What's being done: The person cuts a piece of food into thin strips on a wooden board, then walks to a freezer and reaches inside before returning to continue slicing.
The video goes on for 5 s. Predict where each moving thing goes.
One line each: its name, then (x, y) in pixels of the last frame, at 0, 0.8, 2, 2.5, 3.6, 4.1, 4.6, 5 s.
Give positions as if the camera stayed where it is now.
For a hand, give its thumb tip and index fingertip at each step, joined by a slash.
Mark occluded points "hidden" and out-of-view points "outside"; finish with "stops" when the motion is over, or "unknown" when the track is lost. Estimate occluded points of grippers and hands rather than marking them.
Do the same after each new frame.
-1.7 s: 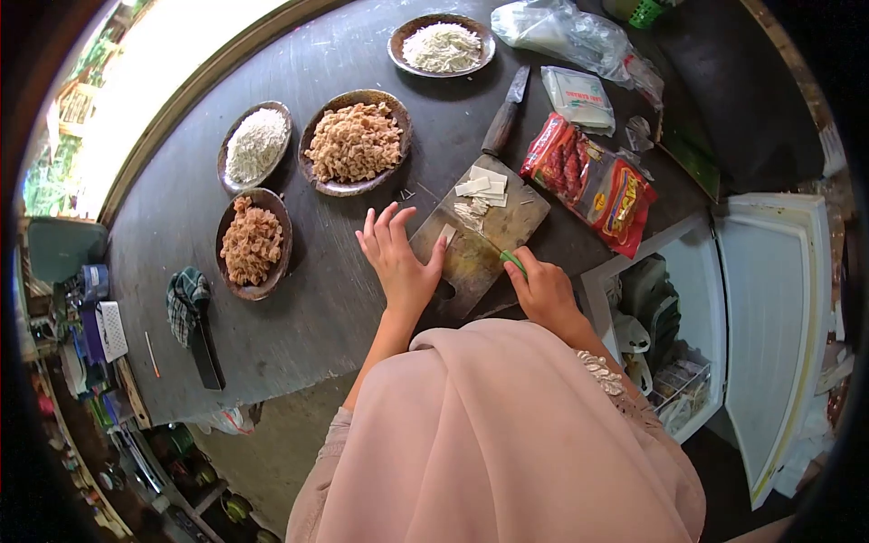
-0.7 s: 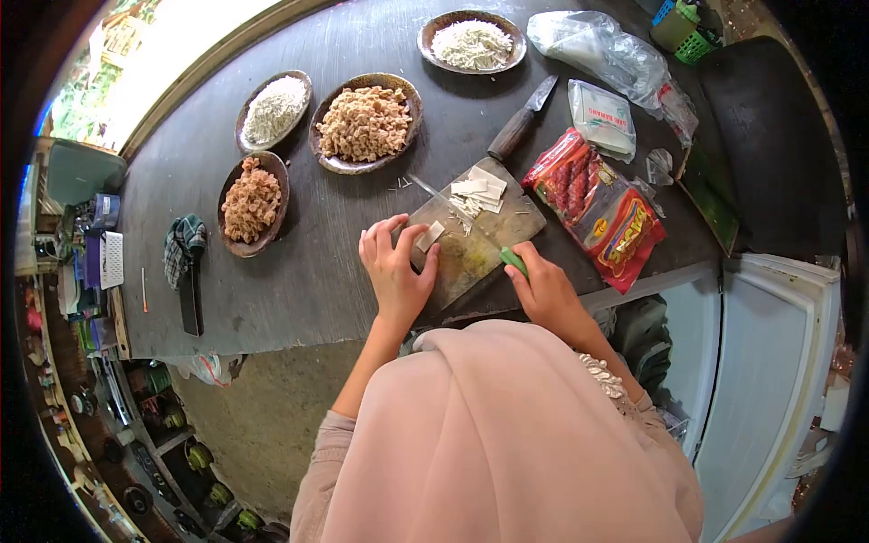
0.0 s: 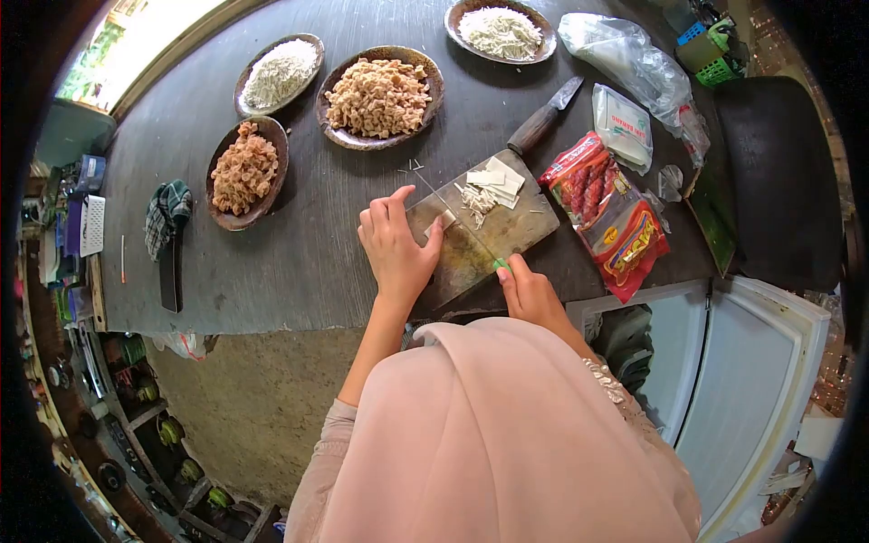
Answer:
left hand: (435, 220)/(410, 187) (436, 219)/(407, 186) (435, 221)/(403, 184) (436, 222)/(393, 189) (429, 236)/(421, 226) (429, 226)/(413, 203) (430, 224)/(398, 196) (430, 227)/(396, 196)
right hand: (497, 270)/(506, 273) (490, 272)/(503, 271) (488, 271)/(503, 271) (491, 272)/(504, 271) (501, 268)/(513, 269) (490, 276)/(502, 275) (481, 276)/(496, 276) (480, 278)/(496, 279)

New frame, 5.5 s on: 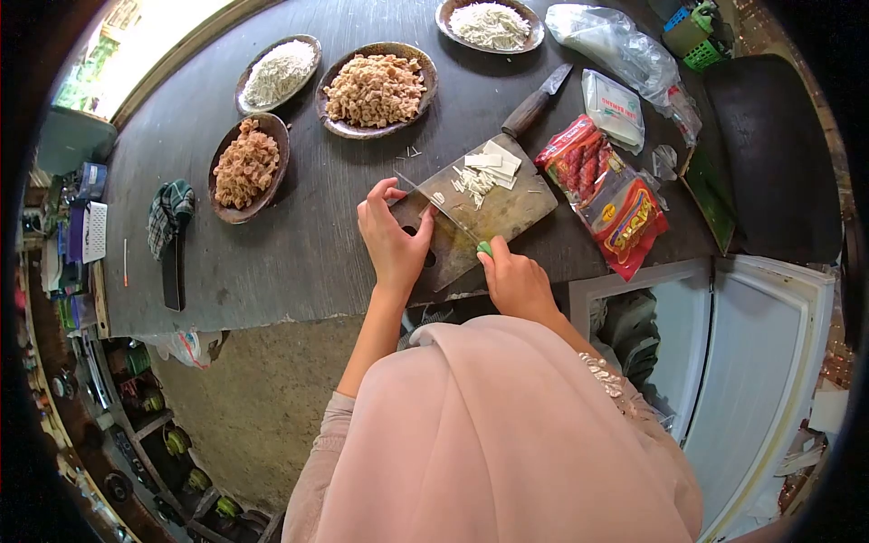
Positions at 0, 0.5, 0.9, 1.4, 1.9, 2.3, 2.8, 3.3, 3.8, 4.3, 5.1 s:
green-handled knife: (456, 223) (452, 223) (450, 226) (476, 238) (540, 308) (594, 445) (560, 524) (534, 535) (519, 539) (523, 536) (597, 500)
left hand: (428, 208)/(394, 180) (426, 209)/(395, 178) (422, 215)/(393, 169) (423, 210)/(409, 165) (481, 271)/(491, 258) (568, 402)/(577, 404) (577, 492)/(581, 493) (583, 511)/(584, 509) (562, 517)/(561, 516) (568, 512)/(566, 512) (645, 453)/(645, 452)
right hand: (478, 256)/(494, 255) (475, 255)/(491, 256) (472, 261)/(486, 266) (479, 277)/(490, 287) (523, 351)/(512, 360) (566, 464)/(551, 456) (541, 527)/(534, 518) (530, 529)/(524, 521) (519, 530)/(515, 522) (523, 527)/(519, 519) (584, 504)/(574, 498)

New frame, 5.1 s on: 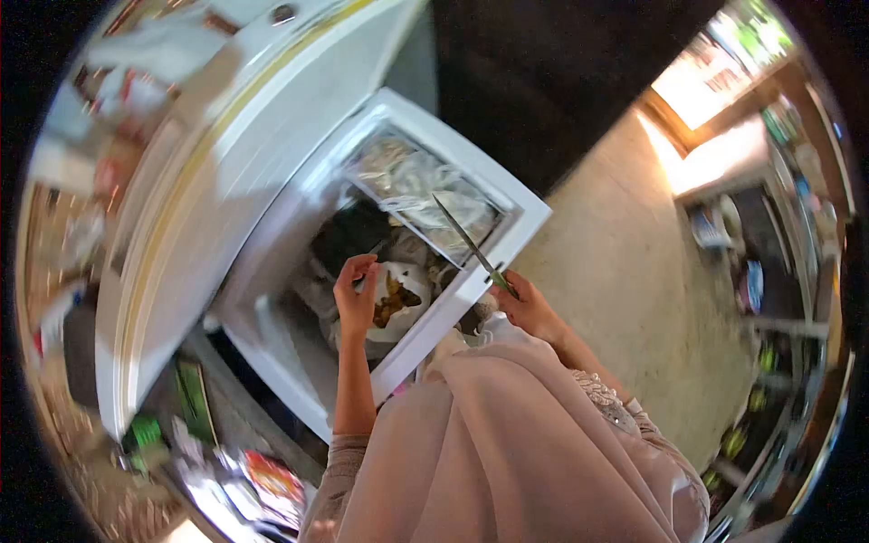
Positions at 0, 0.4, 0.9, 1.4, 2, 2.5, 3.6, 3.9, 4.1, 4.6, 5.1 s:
green-handled knife: (478, 252) (389, 246) (329, 444) (338, 540) outside outside outside outside outside stops
left hand: (372, 263)/(373, 258) (339, 398)/(334, 395) (380, 524)/(377, 523) outside outside outside outside stops
right hand: (491, 287)/(494, 294) (419, 260)/(431, 268) (361, 440)/(358, 434) (353, 535)/(341, 534) outside (344, 542)/outside (345, 530)/outside (349, 525)/outside (351, 527)/outside stops

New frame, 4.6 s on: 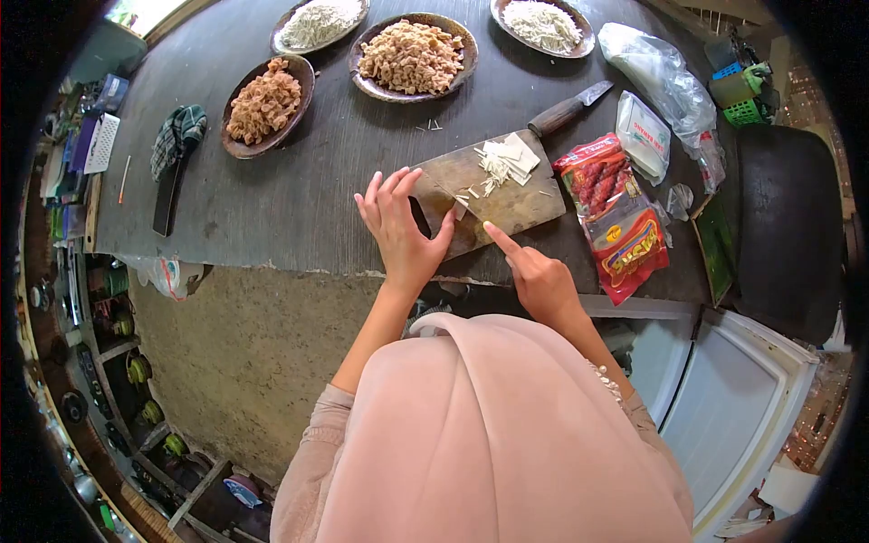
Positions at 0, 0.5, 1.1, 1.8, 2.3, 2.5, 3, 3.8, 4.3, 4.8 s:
green-handled knife: (477, 217) (472, 215) (469, 221) (464, 219) (463, 217) (462, 214) (464, 222) (542, 199) (569, 211) (567, 204)
left hand: (448, 214)/(417, 172) (451, 215)/(415, 170) (449, 214)/(393, 170) stops
right hand: (512, 265)/(489, 224) (505, 259)/(485, 219) (512, 266)/(482, 225) (501, 264)/(474, 223) (497, 258)/(472, 220) (497, 256)/(475, 216) (498, 266)/(477, 226) (546, 256)/(553, 207) (566, 268)/(581, 224) (568, 259)/(581, 213)

